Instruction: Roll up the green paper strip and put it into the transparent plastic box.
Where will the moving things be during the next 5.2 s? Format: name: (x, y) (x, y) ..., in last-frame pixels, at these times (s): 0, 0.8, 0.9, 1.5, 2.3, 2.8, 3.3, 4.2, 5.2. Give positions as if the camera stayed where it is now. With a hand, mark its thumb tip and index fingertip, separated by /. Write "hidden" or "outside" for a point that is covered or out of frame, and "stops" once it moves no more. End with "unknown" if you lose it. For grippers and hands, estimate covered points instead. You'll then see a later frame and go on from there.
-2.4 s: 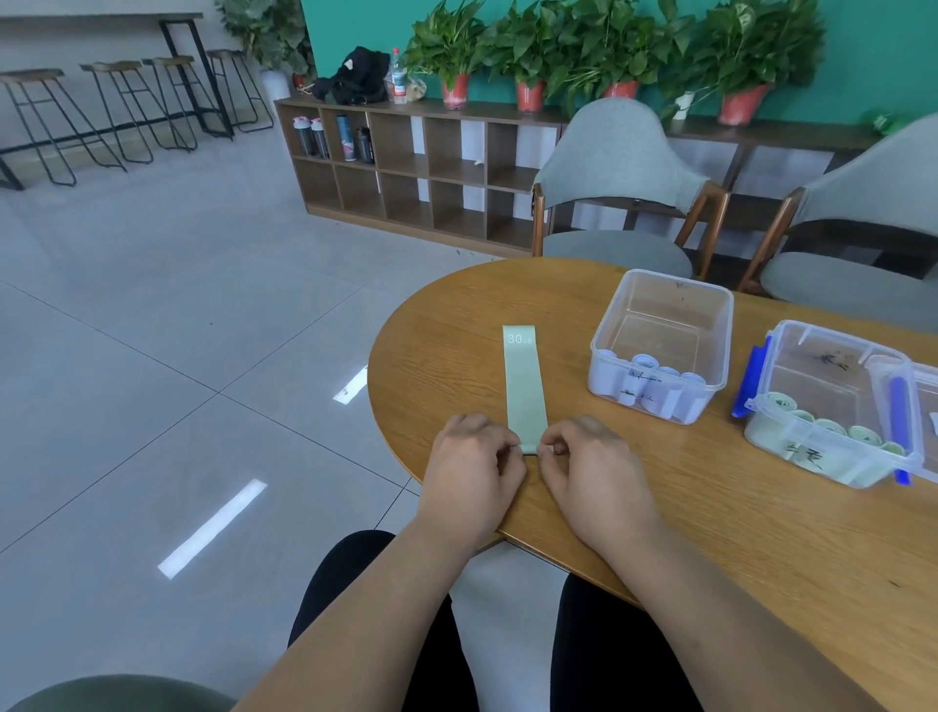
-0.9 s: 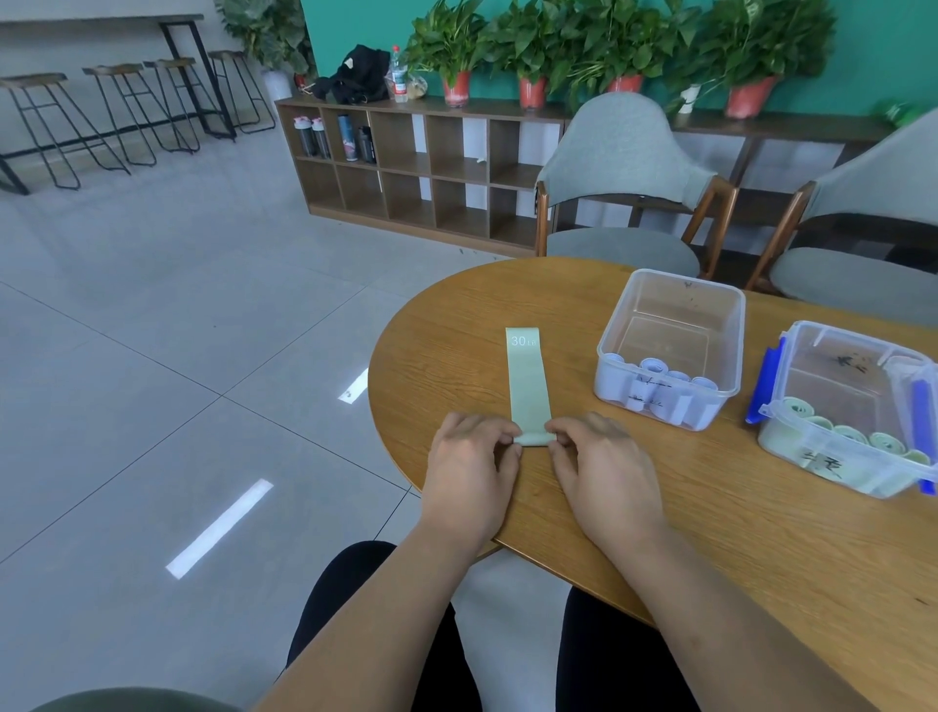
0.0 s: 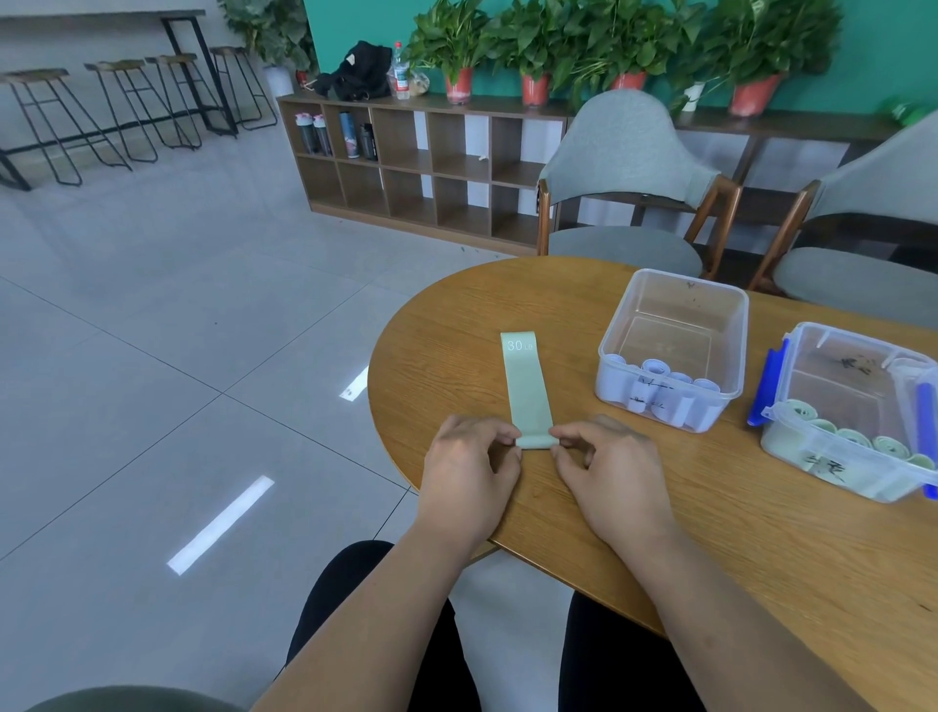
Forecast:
green paper strip: (528, 392) (529, 395) (530, 395) (528, 393) (529, 398) (527, 400) (526, 402) (536, 406) (534, 410)

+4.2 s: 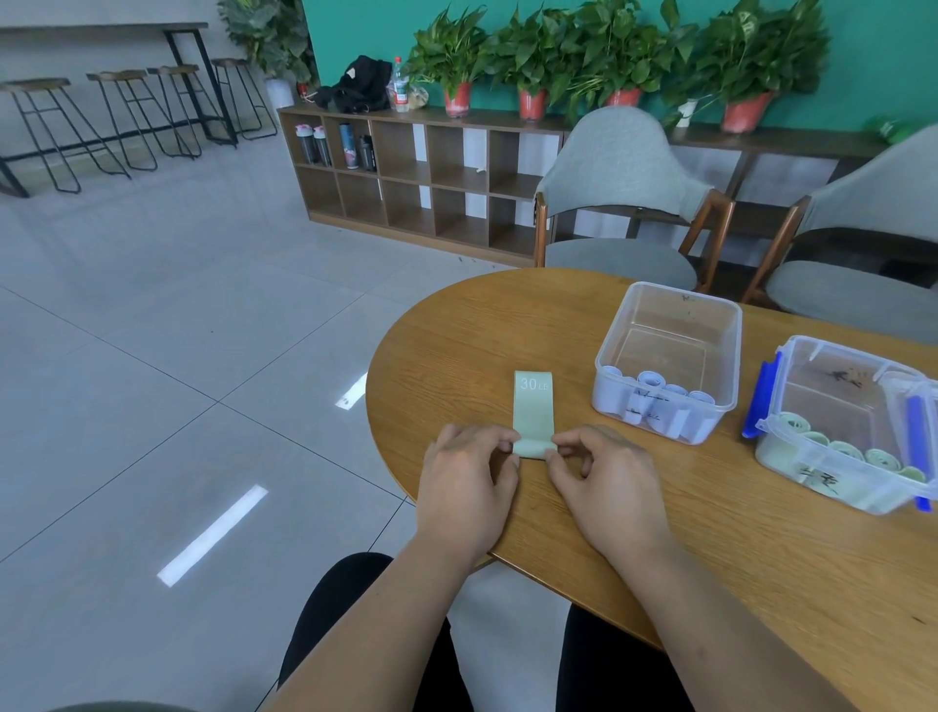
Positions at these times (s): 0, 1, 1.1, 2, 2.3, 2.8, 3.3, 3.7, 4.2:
green paper strip: (533, 417) (531, 421) (532, 421) (532, 426) (530, 427) (532, 430) (532, 430) (534, 437) (533, 441)

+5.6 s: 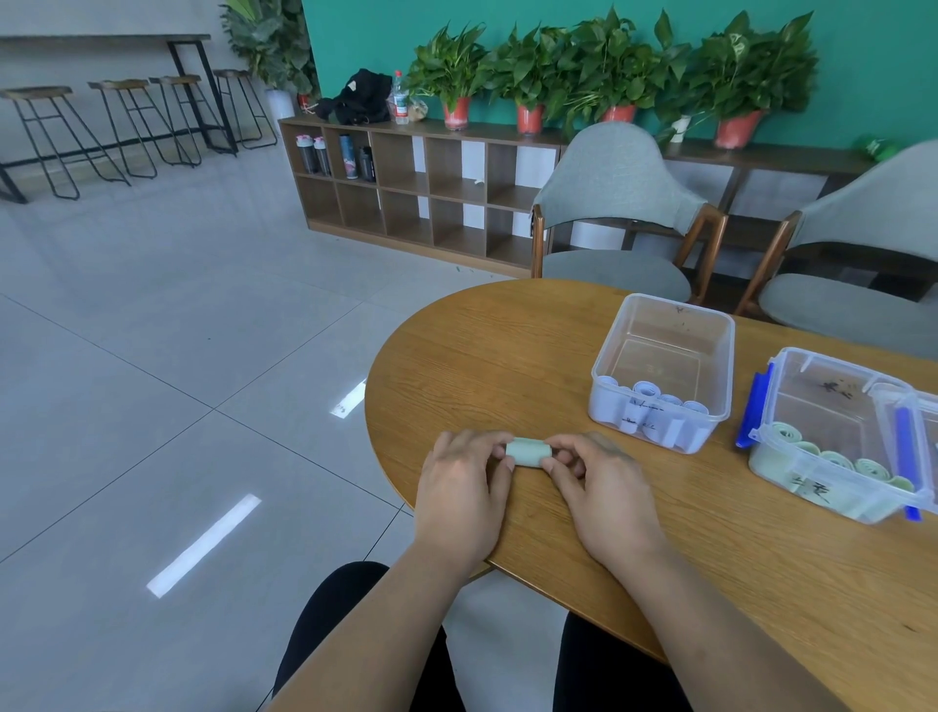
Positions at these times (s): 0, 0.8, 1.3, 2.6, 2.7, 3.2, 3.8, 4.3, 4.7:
green paper strip: (528, 452) (526, 447) (526, 441) (811, 471) (824, 458) (887, 414) (844, 417) (807, 424) (798, 421)
left hand: (509, 457)/(513, 437) (509, 459)/(512, 425) (504, 457)/(502, 438) (805, 485)/(770, 440) (814, 482)/(792, 431) (883, 440)/(878, 397) (808, 442)/(813, 392) (792, 453)/(792, 394) (792, 453)/(794, 394)
right hand: (546, 460)/(545, 442) (540, 464)/(538, 438) (544, 451)/(545, 441) (801, 516)/(831, 502) (832, 516)/(838, 495) (882, 427)/(881, 385) (856, 410)/(850, 394) (820, 430)/(794, 410) (819, 425)/(785, 399)

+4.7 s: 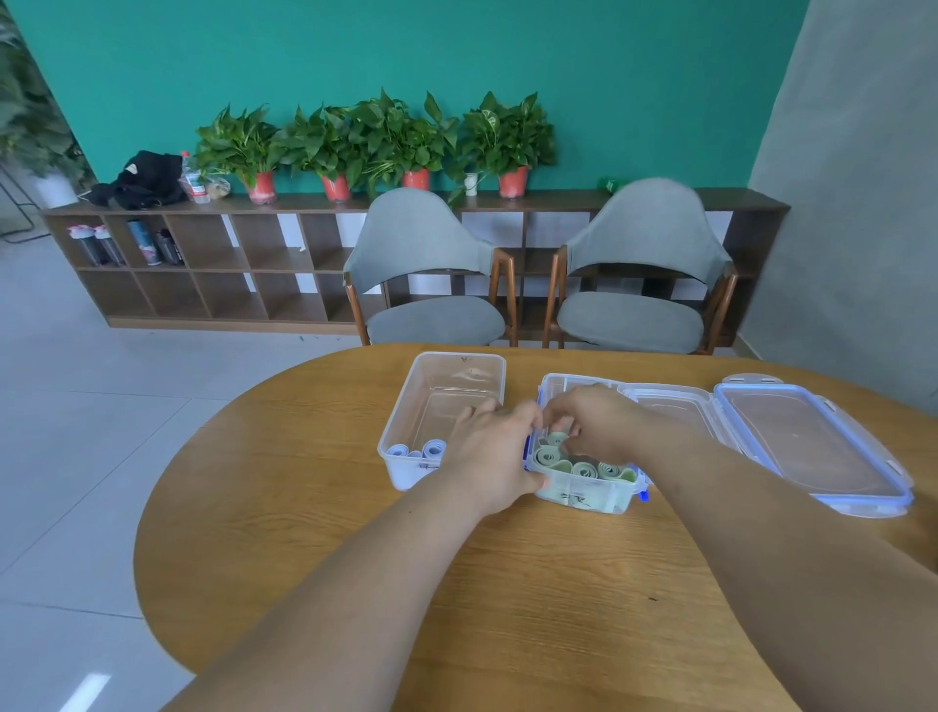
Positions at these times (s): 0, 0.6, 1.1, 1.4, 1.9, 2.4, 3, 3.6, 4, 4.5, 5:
left hand: (548, 476)/(538, 425) (550, 479)/(536, 428) (551, 478)/(536, 430) (551, 478)/(537, 429) (550, 478)/(536, 430) (552, 477)/(537, 429) (556, 475)/(542, 423) (557, 474)/(544, 424) (557, 476)/(543, 424) (556, 477)/(541, 417) (604, 478)/(592, 407)
right hand: (569, 441)/(544, 425) (561, 448)/(553, 435) (565, 442)/(560, 437) (569, 422)/(589, 429) (573, 418)/(593, 426) (554, 442)/(555, 438) (563, 442)/(586, 455) (564, 441)/(586, 450) (562, 442)/(577, 452) (570, 437)/(583, 449) (610, 412)/(613, 433)

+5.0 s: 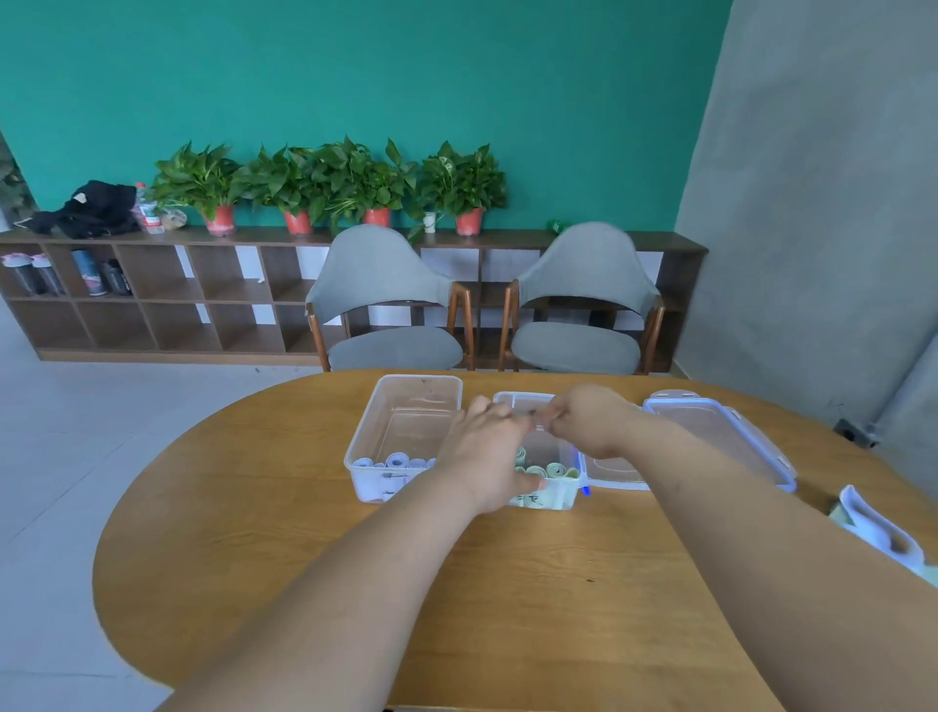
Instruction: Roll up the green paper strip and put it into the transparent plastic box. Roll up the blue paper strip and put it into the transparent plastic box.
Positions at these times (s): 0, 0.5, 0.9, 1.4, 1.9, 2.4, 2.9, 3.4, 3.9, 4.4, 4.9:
blue paper strip: (884, 531) (884, 531) (884, 531) (893, 577) (888, 573) (847, 589) (805, 588) (720, 542) (620, 543) (510, 549) (344, 542)
left hand: (549, 476)/(538, 416) (697, 541)/(676, 468) (811, 601)/(780, 529) (849, 616)/(834, 566) (839, 594)/(858, 556) (843, 512)/(818, 509) (754, 497)/(752, 493) (657, 460)/(674, 470) (571, 473)/(578, 470) (473, 471)/(472, 470) (321, 458)/(307, 466)
right hand: (554, 420)/(557, 438) (702, 482)/(681, 481) (869, 548)/(838, 541) (917, 602)/(906, 572) outside/(919, 544) (866, 550)/(844, 530) (825, 532)/(817, 513) (743, 498)/(744, 503) (658, 532)/(647, 476) (493, 459)/(489, 471) (339, 426)/(320, 458)

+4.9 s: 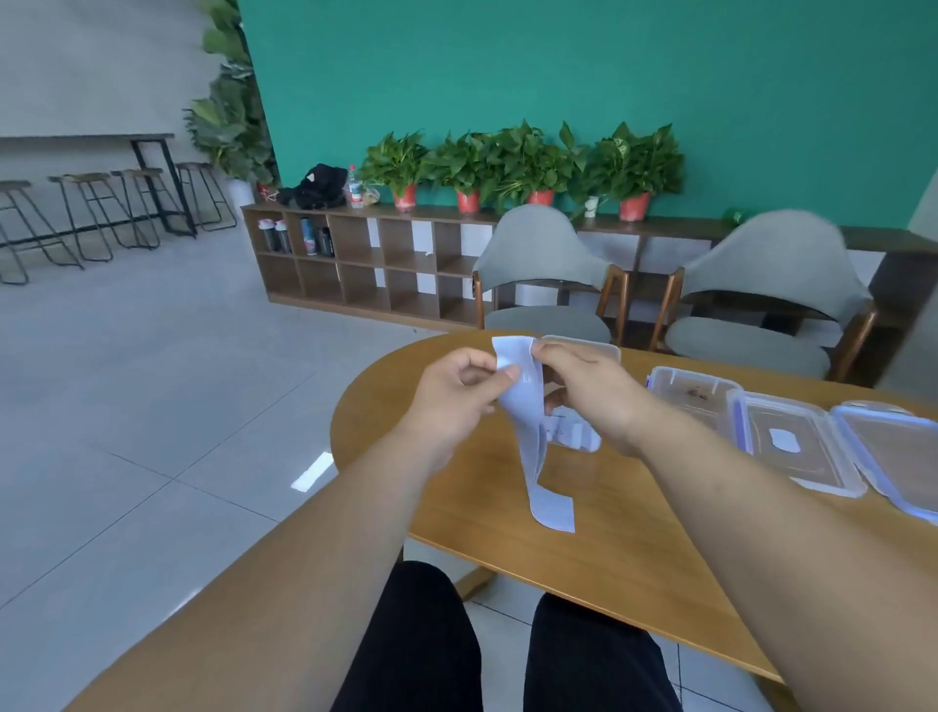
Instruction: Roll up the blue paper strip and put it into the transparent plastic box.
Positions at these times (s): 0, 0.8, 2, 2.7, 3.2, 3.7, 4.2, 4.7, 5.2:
blue paper strip: (529, 433) (444, 434) (453, 465) (459, 457) stops
left hand: (514, 370)/(501, 375) (431, 375)/(417, 378) (424, 434)/(413, 406) (429, 474)/(436, 442) (450, 506)/(460, 486) (456, 517)/(464, 507) stops
right hand: (537, 343)/(518, 366) (450, 338)/(445, 338) (459, 435)/(456, 421) (486, 465)/(479, 447) (480, 532)/(477, 507) (478, 522)/(475, 514) (489, 515)/(483, 510) stops

